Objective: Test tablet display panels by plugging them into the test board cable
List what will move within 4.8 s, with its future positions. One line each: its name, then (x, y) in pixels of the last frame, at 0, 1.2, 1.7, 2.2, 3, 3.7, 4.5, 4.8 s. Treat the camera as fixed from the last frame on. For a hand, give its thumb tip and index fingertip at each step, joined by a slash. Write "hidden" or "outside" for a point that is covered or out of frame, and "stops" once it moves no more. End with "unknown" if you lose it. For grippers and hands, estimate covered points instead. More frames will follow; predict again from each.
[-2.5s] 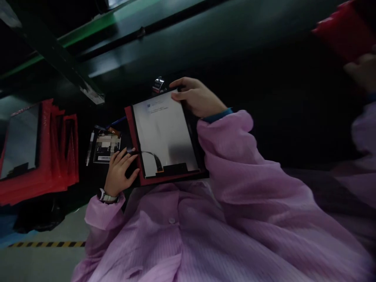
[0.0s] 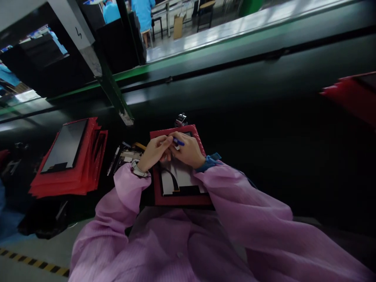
blue marker pen: (176, 141) (195, 166) (213, 177) (204, 180) (194, 192) (184, 194) (154, 162) (154, 162)
blue pen cap: hidden (176, 182) (160, 189) (166, 188) (175, 203) hidden hidden hidden
left hand: (175, 136)/(171, 147) (181, 187)/(168, 198) (162, 191)/(163, 189) (166, 190)/(170, 185) (173, 207)/(178, 206) (153, 200)/(162, 195) (143, 177)/(143, 169) (144, 177)/(144, 171)
right hand: (169, 141)/(168, 140) (185, 175)/(179, 181) (189, 176)/(194, 180) (184, 178)/(192, 187) (188, 191)/(172, 199) (174, 191)/(160, 194) (148, 196)/(144, 189) (184, 191)/(182, 189)

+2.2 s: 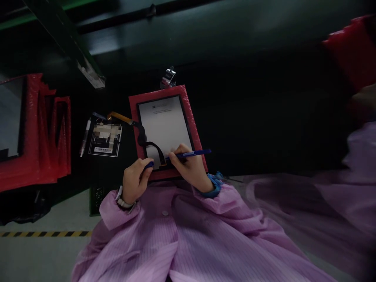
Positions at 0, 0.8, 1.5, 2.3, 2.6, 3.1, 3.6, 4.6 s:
blue marker pen: (191, 154) (184, 172) (173, 179) (133, 142) stops
blue pen cap: (149, 165) (161, 182) hidden hidden hidden hidden hidden hidden
orange and black flex cable: (140, 128) (140, 128) (140, 128) (140, 128) (140, 128) (139, 129) (140, 129) (119, 130)
left hand: (150, 168)/(154, 162) (159, 188)/(163, 183) (136, 186)/(146, 175) (123, 157)/(122, 147) (123, 157)/(123, 149) (155, 166)/(157, 163) (156, 165)/(156, 163) (151, 149)/(146, 149)
right hand: (169, 153)/(177, 161) (175, 171)/(157, 178) (160, 174)/(143, 177) (131, 180)/(124, 172) (169, 166)/(167, 164) (164, 163)/(162, 163) (165, 161)/(160, 161) (196, 144)/(196, 147)

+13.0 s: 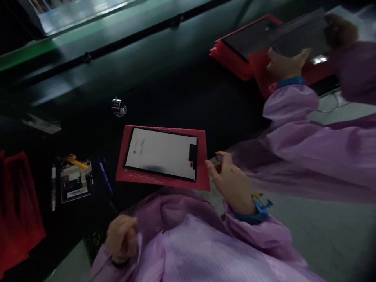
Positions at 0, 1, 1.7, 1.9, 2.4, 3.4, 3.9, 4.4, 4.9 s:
tablet display panel: (161, 154) (145, 159) (139, 155) (136, 152) (131, 147) stops
red bubble-wrap sleeve: (163, 157) (144, 165) (140, 161) (138, 159) (132, 156) stops
orange and black flex cable: (87, 168) (87, 168) (87, 168) (87, 168) (87, 168) (97, 153) (100, 152) (111, 156) (112, 156)
left hand: (137, 222)/(143, 217) (139, 203)/(143, 205) (130, 200)/(139, 194) (123, 223)/(126, 212) (110, 224)/(118, 218) (122, 165)/(127, 169) (125, 171)/(126, 169) (145, 187)/(140, 178) (145, 187)/(143, 181)
right hand: (203, 162)/(209, 154) (178, 171)/(174, 164) (162, 165)/(158, 155) (159, 165)/(156, 154) (165, 162)/(164, 154) (120, 168)/(123, 170) (128, 170)/(133, 168) (137, 172)/(143, 172) (139, 172)/(143, 172)

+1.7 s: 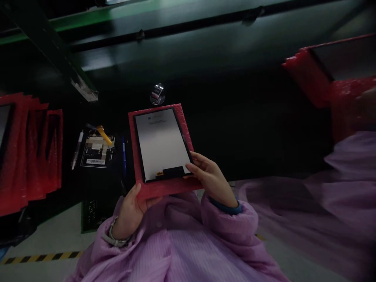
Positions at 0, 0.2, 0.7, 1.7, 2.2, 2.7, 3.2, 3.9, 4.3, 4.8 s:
tablet display panel: (163, 145) (160, 141) (158, 134) stops
red bubble-wrap sleeve: (163, 151) (161, 149) (158, 143) stops
orange and black flex cable: (112, 145) (112, 145) (112, 145) (125, 129) (127, 129) (135, 137) stops
left hand: (142, 184)/(150, 181) (129, 201)/(135, 192) (115, 197)/(123, 194) (146, 148)/(148, 154) (148, 155)/(148, 153) (158, 177)/(156, 167) (157, 177)/(158, 171) (157, 179)/(157, 176) stops
right hand: (185, 163)/(181, 152) (182, 162)/(179, 150) (191, 161)/(189, 153) (145, 151)/(144, 154) (149, 155)/(154, 155) (156, 161)/(161, 162) (157, 162)/(161, 163) (158, 164)/(161, 166) stops

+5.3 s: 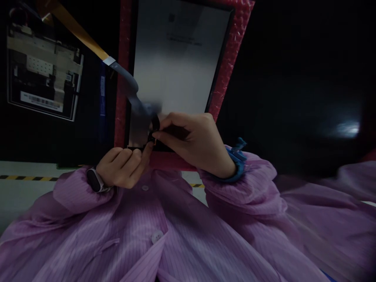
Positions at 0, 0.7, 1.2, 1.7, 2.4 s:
tablet display panel: (176, 70) (176, 70) (176, 70) (176, 70) (163, 83)
orange and black flex cable: (119, 69) (111, 74) stops
left hand: (147, 155)/(150, 147) (114, 150)/(127, 140) (63, 117)/(69, 96) (61, 115)/(65, 93) (126, 132)/(125, 120)
right hand: (153, 135)/(156, 138) (203, 82)/(200, 81) (194, 90)/(187, 88) (193, 87)/(186, 83) (173, 125)/(191, 94)

